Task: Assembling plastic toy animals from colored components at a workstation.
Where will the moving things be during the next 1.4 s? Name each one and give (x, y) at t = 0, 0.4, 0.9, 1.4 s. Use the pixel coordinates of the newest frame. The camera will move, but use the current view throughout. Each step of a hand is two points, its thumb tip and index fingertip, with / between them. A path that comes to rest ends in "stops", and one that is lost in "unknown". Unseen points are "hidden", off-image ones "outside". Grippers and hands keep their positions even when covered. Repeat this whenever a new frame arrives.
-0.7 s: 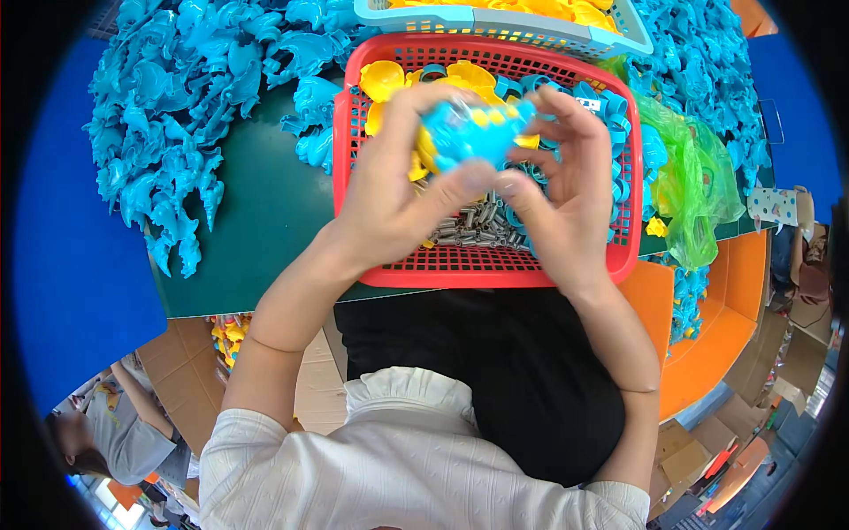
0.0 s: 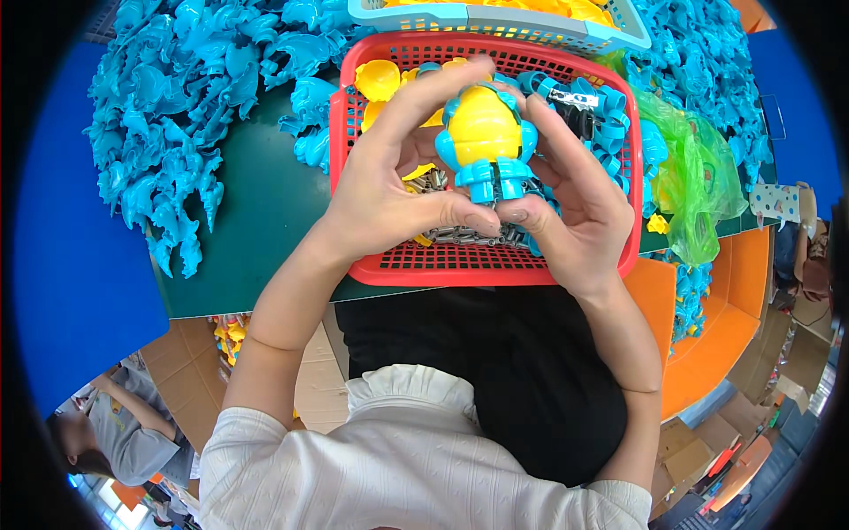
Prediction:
blue and yellow plastic toy dinosaur: (486, 138) (477, 133) (488, 146) (491, 158)
left hand: (490, 223)/(476, 74) (492, 220)/(469, 68) (490, 208)/(456, 61) (494, 212)/(498, 111)
right hand: (495, 208)/(529, 104) (496, 188)/(518, 104) (512, 201)/(531, 98) (521, 191)/(533, 130)

